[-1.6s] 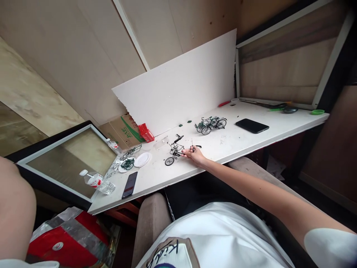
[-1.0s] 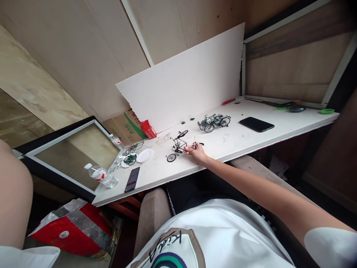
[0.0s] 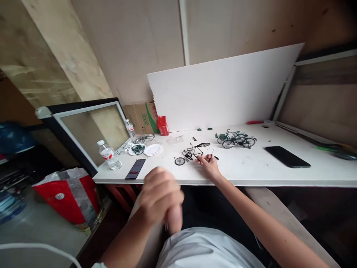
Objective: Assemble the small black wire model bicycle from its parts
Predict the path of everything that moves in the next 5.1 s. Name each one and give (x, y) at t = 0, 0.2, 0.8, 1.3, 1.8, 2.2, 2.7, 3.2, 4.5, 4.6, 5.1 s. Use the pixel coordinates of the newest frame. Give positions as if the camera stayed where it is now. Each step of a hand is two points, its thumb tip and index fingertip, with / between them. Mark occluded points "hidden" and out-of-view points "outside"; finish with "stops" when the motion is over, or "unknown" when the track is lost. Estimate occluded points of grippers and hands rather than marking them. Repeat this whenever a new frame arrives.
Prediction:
black wire model bicycle frame with front wheel: (196, 150) (195, 151) (188, 153) (186, 155) (168, 152) (167, 153) (169, 154) (170, 154) (169, 151) stops
small thin screwdriver: (211, 156) (209, 154) (200, 155) (197, 157) (201, 156) (200, 156) (196, 143) (192, 143) (189, 147) (188, 148) (178, 155)
right hand: (198, 155)/(208, 158) (196, 156)/(207, 158) (193, 162)/(200, 161) (190, 166)/(198, 163) (192, 161)/(202, 161) (191, 162)/(201, 162) (188, 148)/(195, 147) (187, 151)/(191, 147) (188, 145)/(190, 151) (186, 147)/(186, 151) (181, 151)/(179, 153)

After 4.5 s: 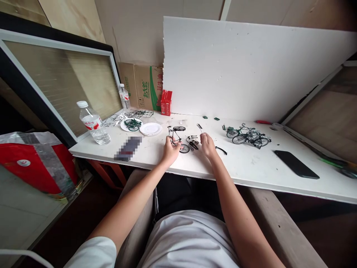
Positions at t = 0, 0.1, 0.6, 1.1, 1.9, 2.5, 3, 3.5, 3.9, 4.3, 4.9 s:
small thin screwdriver: (201, 134) (200, 135) (187, 141) (186, 142) (185, 142) stops
right hand: (202, 132)/(200, 140) (199, 133)/(196, 138) (194, 138)/(187, 139) (194, 139)/(186, 140) (191, 139)/(188, 148) (187, 140)/(185, 147) (186, 142)/(184, 145) (187, 141)/(185, 149) stops

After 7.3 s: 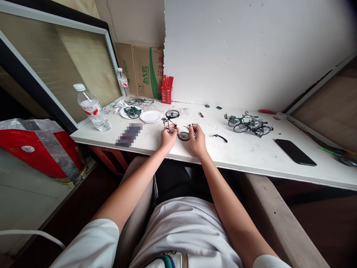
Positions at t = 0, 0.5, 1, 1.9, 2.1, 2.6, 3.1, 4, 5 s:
small thin screwdriver: (187, 127) (185, 128) (207, 132) hidden hidden hidden hidden (208, 136) hidden
thin black model chain loop: hidden hidden (190, 127) (190, 127) (190, 127) (190, 127) (187, 123) (178, 128) (175, 128)
right hand: (191, 127)/(190, 130) (188, 128)/(188, 131) (207, 130)/(207, 133) (202, 132)/(199, 131) (205, 128)/(200, 125) (193, 126)/(195, 128) (188, 119)/(187, 122) (179, 124)/(179, 126) (203, 131)/(204, 135)

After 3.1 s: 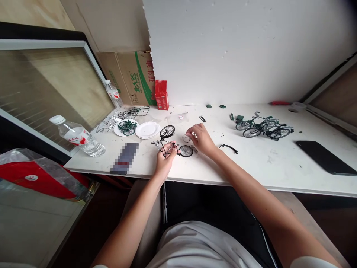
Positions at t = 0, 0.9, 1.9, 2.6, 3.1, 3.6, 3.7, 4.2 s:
black wire model bicycle frame with front wheel: (166, 141) (168, 141) (165, 143) (164, 146) (178, 149) (181, 151) stops
small thin screwdriver: hidden (213, 154) hidden (210, 146) (201, 162) (200, 165) stops
thin black model chain loop: (186, 138) (176, 147) (173, 147) (173, 149) hidden hidden hidden hidden
left hand: (177, 147)/(175, 143) (179, 148)/(177, 144) (175, 145)/(175, 146) (181, 151)/(176, 147) (195, 158)/(191, 153) (196, 160)/(193, 155) (197, 160)/(193, 155) (198, 163)/(194, 159)
right hand: (187, 133)/(186, 136) (177, 144)/(177, 145) (206, 145)/(208, 148) (212, 145)/(213, 146) (205, 159)/(203, 157) (203, 163)/(202, 161) stops

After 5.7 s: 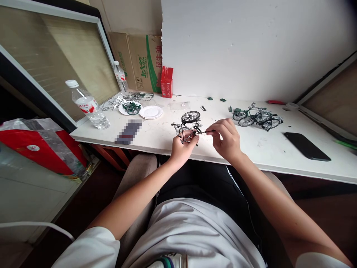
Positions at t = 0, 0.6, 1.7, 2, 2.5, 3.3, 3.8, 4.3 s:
small thin screwdriver: (206, 132) (206, 133) (202, 132) (203, 132) (199, 136) stops
left hand: (201, 135)/(197, 133) (202, 136)/(197, 134) (198, 132)/(194, 128) (198, 132)/(195, 129) (196, 132)/(193, 128) stops
right hand: (210, 131)/(206, 132) (210, 131)/(206, 132) (202, 136)/(205, 131) (202, 136)/(205, 132) (198, 143)/(204, 136) (201, 137)/(202, 138) (202, 136)/(205, 140) (203, 135)/(208, 144)

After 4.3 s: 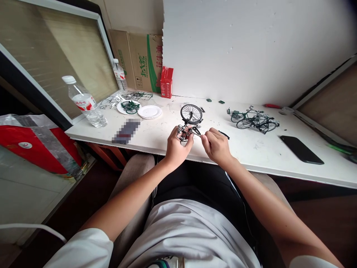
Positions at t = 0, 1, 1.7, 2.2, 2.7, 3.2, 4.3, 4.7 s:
black wire model bicycle frame with front wheel: (187, 125) (187, 124) (187, 124) (186, 124) (187, 125) (185, 125) (189, 120) (188, 118)
left hand: (194, 135)/(192, 128) (191, 134)/(190, 127) (191, 134)/(190, 129) (188, 134)/(188, 128) (188, 135)/(189, 128) (188, 135)/(187, 129) (195, 132)/(194, 126) (201, 133)/(197, 125)
right hand: (202, 136)/(206, 145) (200, 136)/(206, 143) (198, 136)/(202, 142) (199, 132)/(199, 143) (195, 138)/(197, 142) (200, 131)/(195, 143) (201, 137)/(196, 132) (202, 140)/(198, 130)

